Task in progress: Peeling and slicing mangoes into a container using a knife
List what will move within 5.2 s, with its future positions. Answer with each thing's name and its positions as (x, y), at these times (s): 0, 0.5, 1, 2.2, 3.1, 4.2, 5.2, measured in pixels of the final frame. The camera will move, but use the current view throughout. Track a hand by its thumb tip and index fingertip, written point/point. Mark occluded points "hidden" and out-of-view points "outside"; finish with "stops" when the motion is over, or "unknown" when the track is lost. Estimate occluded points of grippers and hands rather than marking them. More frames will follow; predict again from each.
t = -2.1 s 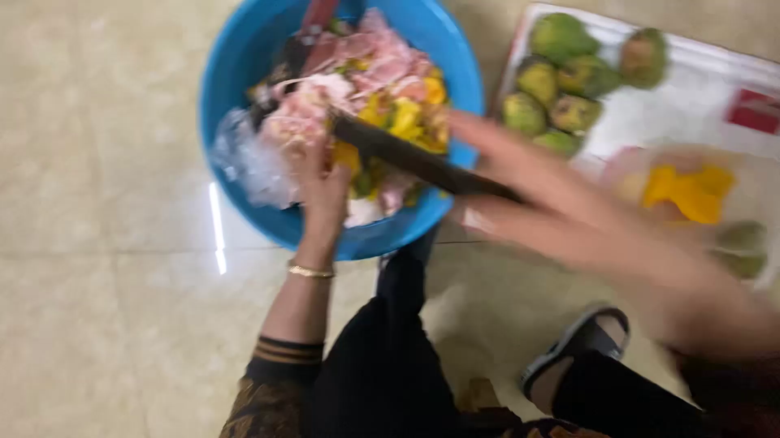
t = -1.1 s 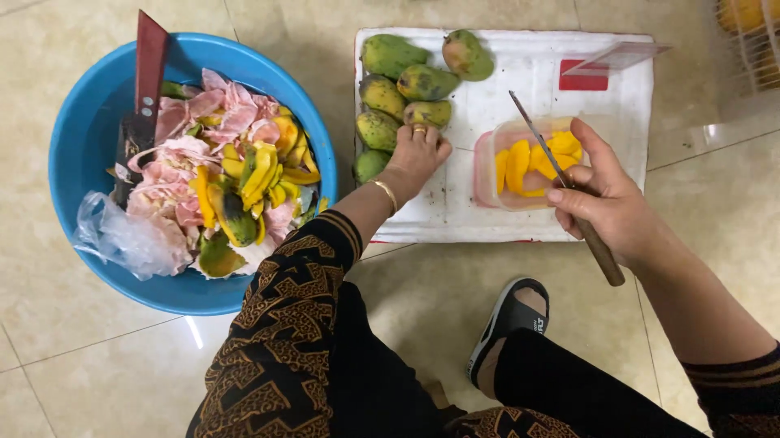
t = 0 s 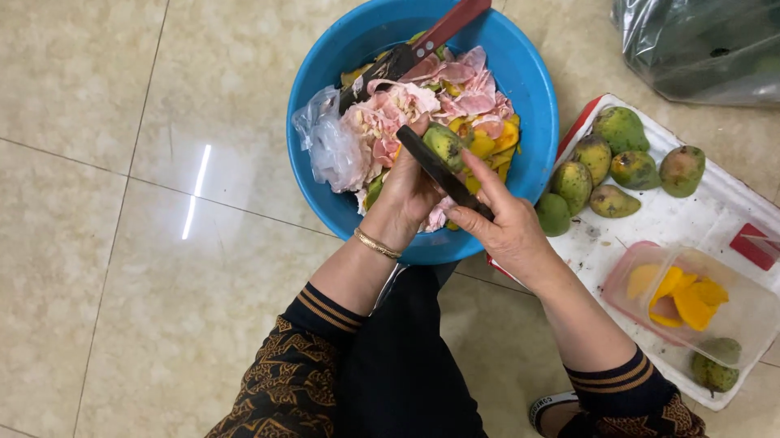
dark-bladed knife with wooden handle: (457, 191) (460, 193) (479, 196) (497, 220) (502, 201) (493, 191) (465, 214)
green mango with yellow flesh: (444, 148) (449, 163) (453, 165) (460, 164) (460, 168) (456, 193) (411, 166)
left hand: (430, 116)/(447, 135) (434, 130)/(453, 147) (445, 132)/(458, 158) (455, 126)/(474, 153) (454, 126)/(467, 144) (442, 162)/(461, 156) (391, 142)/(420, 150)
right hand: (449, 213)/(465, 152) (449, 207)/(471, 151) (470, 213)/(481, 163) (491, 244)/(508, 184) (494, 210)/(510, 159) (498, 157)/(479, 164) (468, 209)/(456, 188)

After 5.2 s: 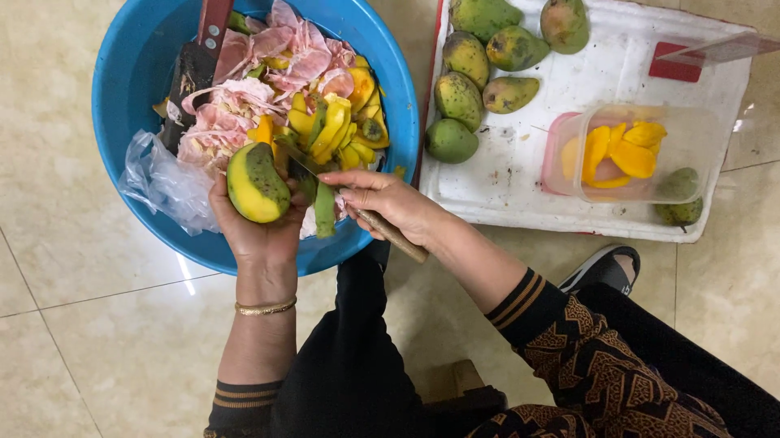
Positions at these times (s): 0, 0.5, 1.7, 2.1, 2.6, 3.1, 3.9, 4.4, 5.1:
dark-bladed knife with wooden handle: (345, 200) (345, 182) (328, 197) (316, 179) (335, 167) (358, 186) (332, 218) (333, 201) (316, 166)
green mango with yellow flesh: (258, 183) (266, 176) (288, 154) (291, 163) (300, 166) (271, 163) (254, 129) (268, 138) (301, 179)
left hand: (217, 171)/(262, 157) (224, 160)/(269, 152) (242, 125)/(289, 125) (245, 131)/(283, 132) (265, 140)/(290, 131) (221, 141)/(261, 133) (207, 113)/(237, 102) (241, 116)/(265, 120) (275, 150)/(288, 138)
right hand: (342, 194)/(324, 177) (341, 194)/(324, 156) (332, 220)/(322, 149) (308, 203)/(299, 134) (333, 187)/(328, 121) (331, 165)/(328, 154) (323, 252)/(310, 171) (331, 224)/(321, 148) (310, 195)/(300, 114)

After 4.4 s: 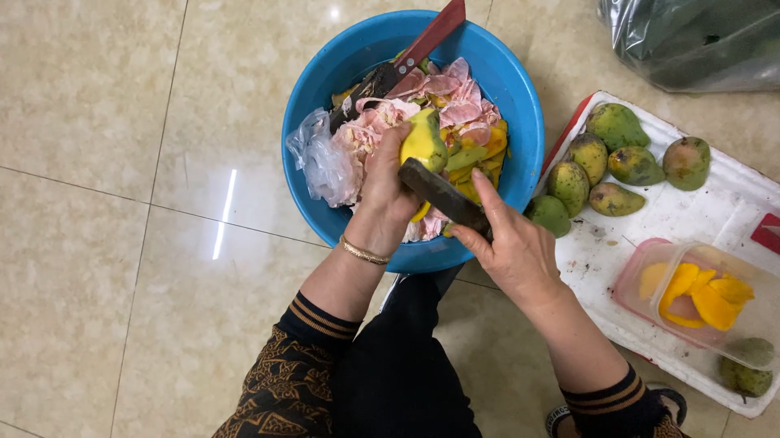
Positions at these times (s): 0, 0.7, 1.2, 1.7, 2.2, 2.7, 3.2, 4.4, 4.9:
dark-bladed knife with wooden handle: (462, 211) (467, 178) (468, 184) (450, 182) (476, 207) (438, 226) (449, 223) (452, 204) (454, 186)
green mango with yellow flesh: (423, 146) (439, 185) (435, 187) (420, 199) (419, 197) (412, 169) (415, 167) (412, 180) (421, 201)
left hand: (417, 122)/(425, 133) (435, 155)/(442, 151) (431, 156)/(435, 152) (415, 166)/(425, 172) (414, 169)/(427, 163) (405, 149)/(417, 161) (407, 146)/(410, 139) (404, 154)/(418, 159) (421, 169)/(431, 179)
right hand: (452, 227)/(474, 167) (455, 197)/(471, 137) (458, 200)/(479, 142) (438, 202)/(449, 142) (459, 186)/(465, 149) (433, 244)/(445, 187) (443, 242)/(450, 191) (447, 220)/(453, 166) (449, 208)/(458, 154)

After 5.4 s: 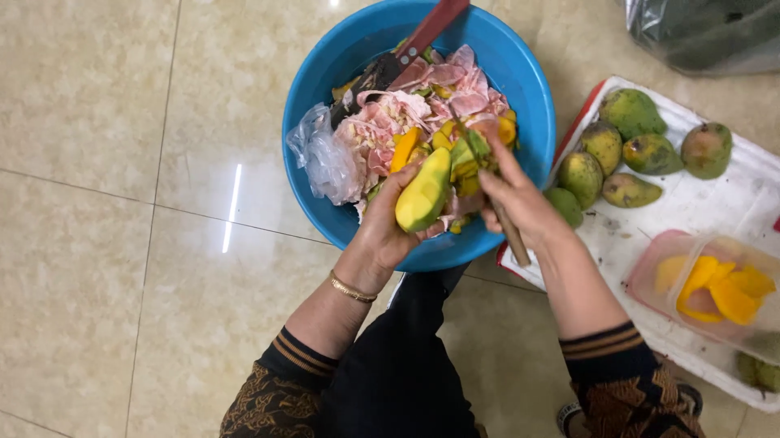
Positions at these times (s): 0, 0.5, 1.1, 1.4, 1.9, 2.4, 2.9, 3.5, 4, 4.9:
dark-bladed knife with wooden handle: (487, 185) (435, 206) (425, 204) (423, 192) (440, 192) (452, 193) (457, 184) (460, 187) (471, 214) (410, 223)
green mango with yellow flesh: (423, 190) (409, 168) (420, 171) (420, 176) (419, 186) (425, 197) (426, 206) (428, 212) (425, 215) (408, 178)
left hand: (416, 164)/(434, 169) (401, 138)/(412, 148) (410, 148)/(426, 154) (406, 150)/(421, 155) (417, 164)/(428, 165) (418, 176)/(424, 179) (420, 184)/(427, 180) (432, 205)/(434, 185) (419, 215)/(431, 194) (399, 164)/(412, 162)
right hand: (484, 174)/(492, 136) (442, 237)/(451, 172) (425, 225)/(433, 169) (418, 215)/(426, 164) (438, 222)/(441, 171) (442, 211)/(446, 162) (449, 204)/(448, 163) (460, 209)/(459, 169) (465, 198)/(449, 169) (402, 246)/(410, 181)

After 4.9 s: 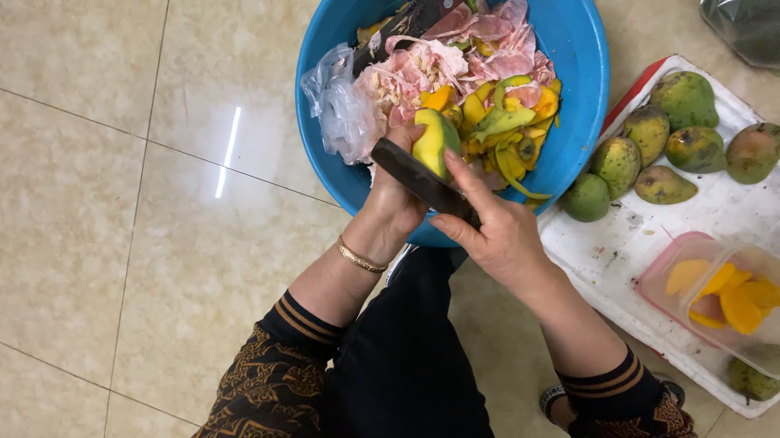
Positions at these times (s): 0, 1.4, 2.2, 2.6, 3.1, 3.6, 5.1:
dark-bladed knife with wooden handle: (439, 195) (472, 156) (438, 200) (435, 194) (440, 182) (460, 180) (483, 165)
green mango with yellow flesh: (435, 144) (446, 174) (430, 149) (432, 155) (439, 155) (434, 159) (444, 180)
left hand: (428, 127)/(441, 126) (449, 149)/(452, 138) (425, 120)/(441, 123) (426, 126)/(444, 133) (427, 126)/(444, 132) (427, 115)/(449, 120) (446, 185)/(456, 155)
right hand: (427, 219)/(446, 147) (461, 170)/(473, 117) (431, 222)/(452, 144) (433, 217)/(448, 153) (433, 201)/(460, 129) (450, 199)/(465, 134) (493, 186)/(483, 138)

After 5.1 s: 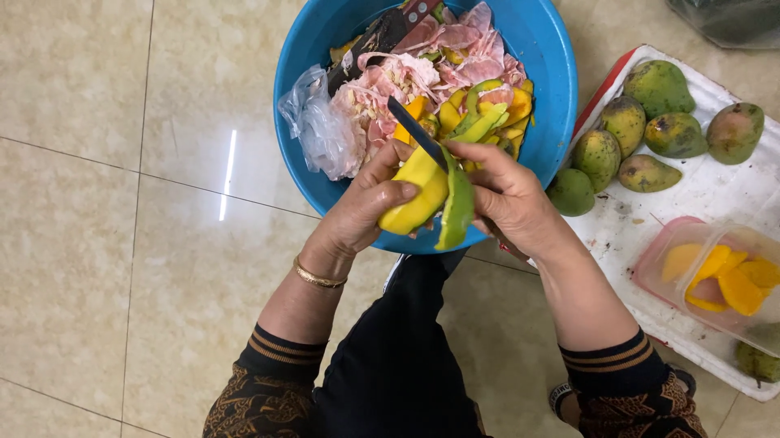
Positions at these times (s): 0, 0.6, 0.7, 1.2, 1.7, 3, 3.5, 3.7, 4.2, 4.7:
dark-bladed knife with wooden handle: (453, 172) (455, 190) (424, 211) (413, 208) (413, 201) (444, 161) (459, 186) (419, 216) (408, 205) (419, 194)
green mango with yellow flesh: (416, 190) (406, 169) (408, 163) (411, 169) (410, 166) (418, 187) (392, 180) (397, 170) (407, 166) (399, 178)
left hand: (416, 195)/(426, 164) (396, 141)/(424, 145) (398, 142)/(418, 146) (403, 146)/(422, 148) (398, 141)/(411, 148) (415, 164)/(427, 127) (379, 148)/(404, 138) (386, 147)/(409, 142) (386, 152)/(416, 149) (385, 147)/(418, 144)
right hand: (464, 191)/(451, 145) (465, 189)/(436, 160) (421, 248)/(422, 168) (417, 228)/(421, 169) (414, 221)/(428, 143) (450, 188)/(441, 144) (464, 151)/(450, 212) (411, 242)/(417, 161) (406, 230)/(415, 162) (409, 218)/(419, 148)

